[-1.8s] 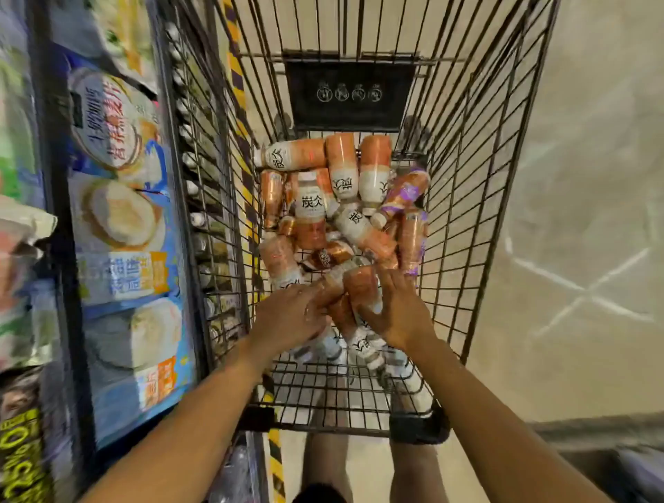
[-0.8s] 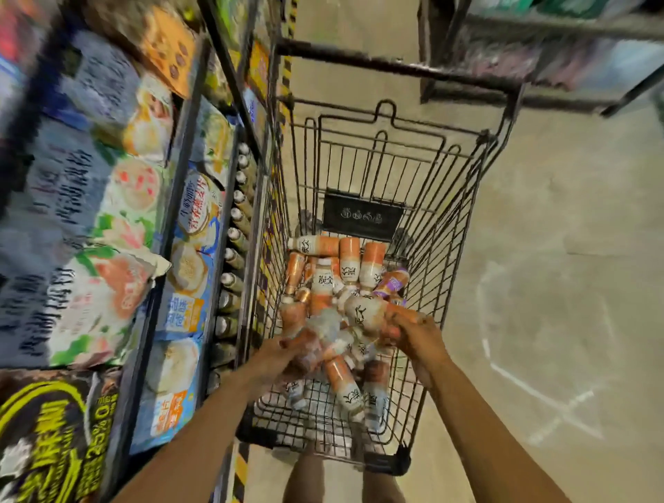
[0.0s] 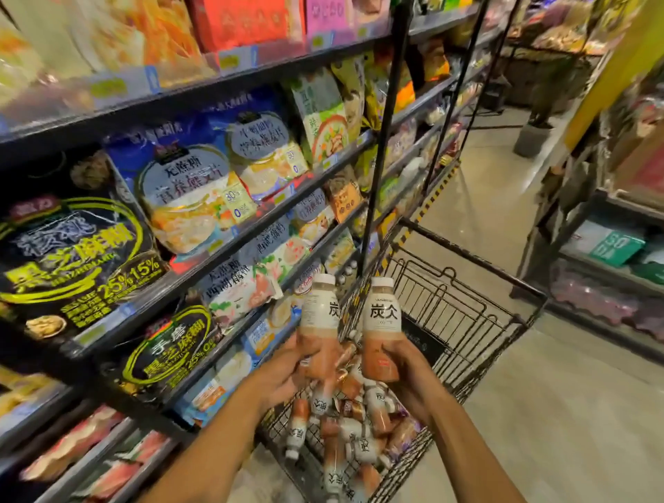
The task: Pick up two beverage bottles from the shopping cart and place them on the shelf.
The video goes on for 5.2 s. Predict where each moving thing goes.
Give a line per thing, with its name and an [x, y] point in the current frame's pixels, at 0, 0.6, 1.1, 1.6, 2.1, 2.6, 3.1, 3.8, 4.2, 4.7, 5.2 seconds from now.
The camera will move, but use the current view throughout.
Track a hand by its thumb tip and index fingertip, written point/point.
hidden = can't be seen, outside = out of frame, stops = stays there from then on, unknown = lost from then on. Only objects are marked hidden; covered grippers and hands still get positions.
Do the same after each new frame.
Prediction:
orange and white latte bottle: [320, 328] [1, 488] hidden hidden hidden hidden hidden hidden hidden hidden hidden
orange and white latte bottle: [382, 330] [102, 432] hidden hidden outside outside outside stops
left hand: [332, 346]/[331, 334] outside/[15, 477] unknown
right hand: [380, 349]/[375, 329] [117, 471]/[111, 437] unknown

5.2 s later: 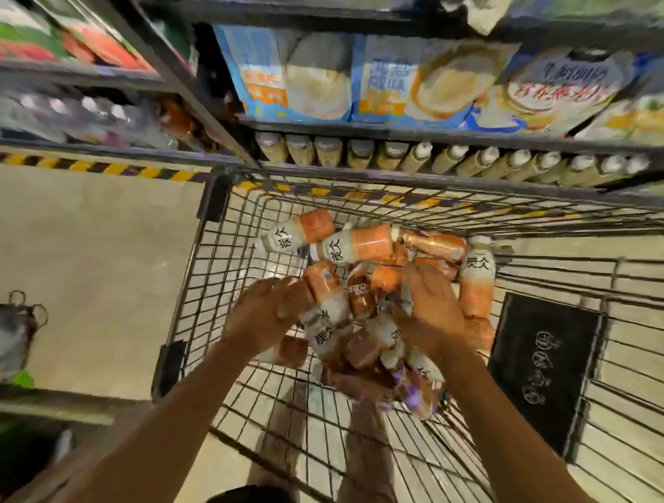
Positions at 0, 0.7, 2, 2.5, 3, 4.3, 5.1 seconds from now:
orange and white latte bottle: [294, 301] [272, 301] hidden hidden hidden hidden hidden
left hand: [298, 313]/[291, 285] [288, 319]/[272, 288] unknown

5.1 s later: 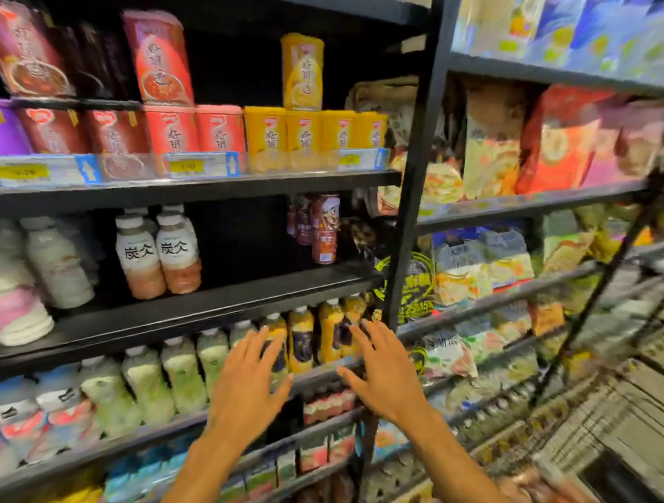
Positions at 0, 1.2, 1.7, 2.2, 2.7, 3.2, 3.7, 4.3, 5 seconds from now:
orange and white latte bottle: hidden [504, 497] [504, 497] [511, 491] [548, 472] [584, 460] [572, 495] outside [150, 303]
orange and white latte bottle: hidden outside outside outside [603, 457] [650, 436] [654, 452] [511, 495] [213, 281]
left hand: [292, 371]/[279, 336] [562, 486]/[537, 465] outside/[517, 479] [526, 492]/[506, 473] [544, 457]/[528, 460] [606, 479]/[607, 477] outside/[563, 493] outside/[374, 501] [168, 323]/[148, 295]
right hand: [337, 365]/[352, 324] [631, 497]/[623, 473] outside outside [590, 448]/[585, 449] [643, 440]/[613, 423] [624, 455]/[580, 428] [466, 480]/[430, 428] [212, 293]/[214, 261]

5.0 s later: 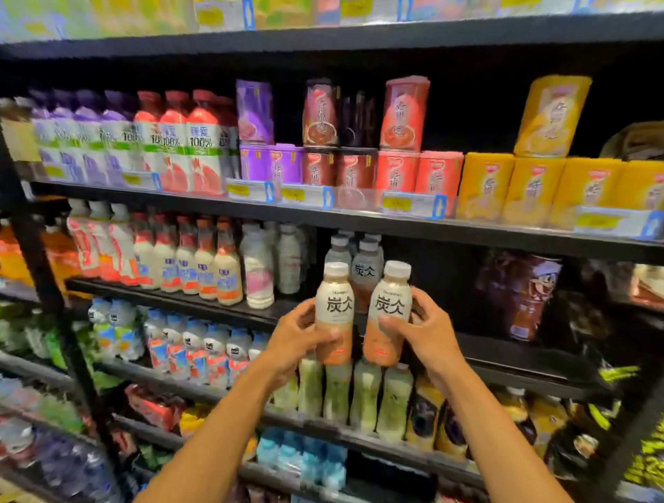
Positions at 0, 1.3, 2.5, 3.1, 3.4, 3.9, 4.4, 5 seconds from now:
orange and white latte bottle: [334, 313] [334, 278] [337, 262] stops
orange and white latte bottle: [388, 313] [363, 281] [365, 266] stops
left hand: [341, 335]/[333, 305] [332, 308]/[330, 270] outside outside outside outside outside outside
right hand: [382, 323]/[393, 294] [350, 317]/[363, 278] outside unknown

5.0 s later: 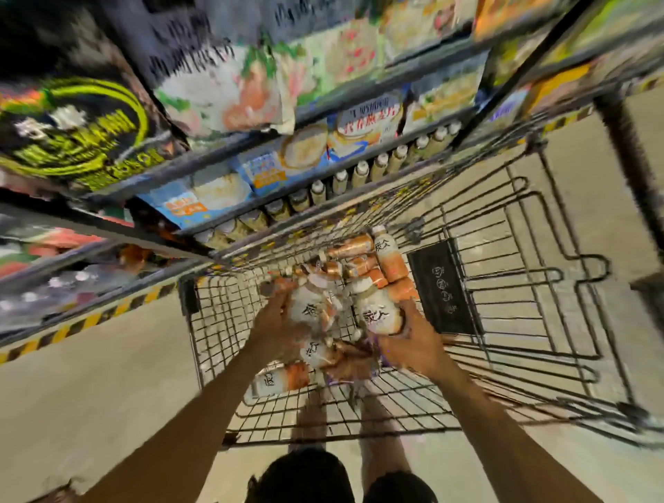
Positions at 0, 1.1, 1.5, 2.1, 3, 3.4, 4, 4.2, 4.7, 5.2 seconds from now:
orange and white latte bottle: [306, 306] outside hidden hidden hidden hidden hidden hidden hidden hidden
orange and white latte bottle: [378, 309] outside hidden hidden hidden hidden hidden hidden hidden hidden
left hand: [312, 329]/[298, 293] outside unknown
right hand: [371, 339]/[390, 316] outside unknown

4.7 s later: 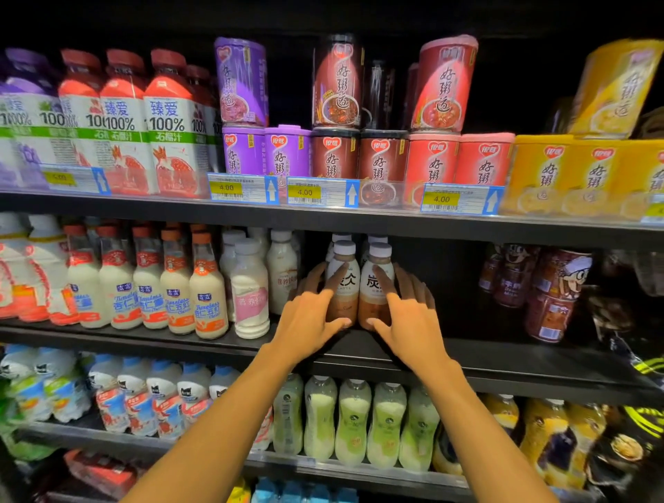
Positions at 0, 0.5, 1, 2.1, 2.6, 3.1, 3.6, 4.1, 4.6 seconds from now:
left hand: [349, 319]/[331, 287] [390, 440]/[376, 377] outside unknown
right hand: [369, 318]/[385, 291] [446, 463]/[465, 397] outside unknown

